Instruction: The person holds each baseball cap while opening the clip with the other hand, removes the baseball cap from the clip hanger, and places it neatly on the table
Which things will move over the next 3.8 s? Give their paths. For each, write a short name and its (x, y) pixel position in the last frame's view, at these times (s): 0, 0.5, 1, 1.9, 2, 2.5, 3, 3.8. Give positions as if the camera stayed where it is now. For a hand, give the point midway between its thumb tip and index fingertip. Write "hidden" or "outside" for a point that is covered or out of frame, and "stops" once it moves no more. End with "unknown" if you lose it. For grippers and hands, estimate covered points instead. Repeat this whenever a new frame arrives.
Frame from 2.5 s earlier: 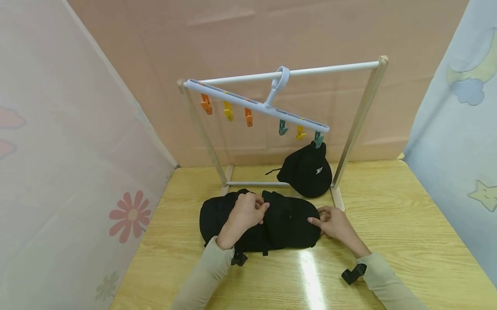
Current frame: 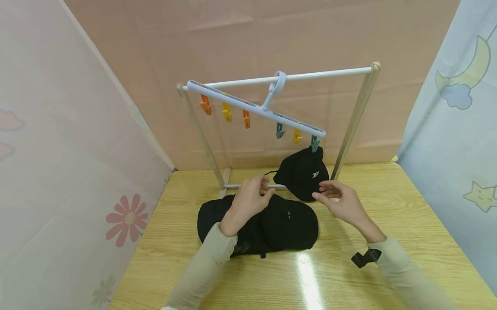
left hand: (276, 187) (280, 179) (285, 171) (290, 157) (290, 156) (297, 153) (307, 152) (311, 152)
right hand: (323, 192) (326, 169) (321, 152) (314, 140) stops

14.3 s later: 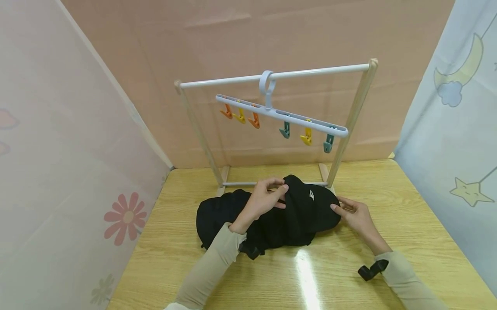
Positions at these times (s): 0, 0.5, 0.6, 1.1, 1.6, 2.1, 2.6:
black baseball cap with white logo: (308, 207) (307, 210) (306, 210) (305, 215) stops
left hand: (293, 187) (292, 190) (291, 191) (287, 195) (286, 201) (284, 203) (281, 202)
right hand: (340, 202) (338, 206) (338, 206) (336, 209) (335, 211) stops

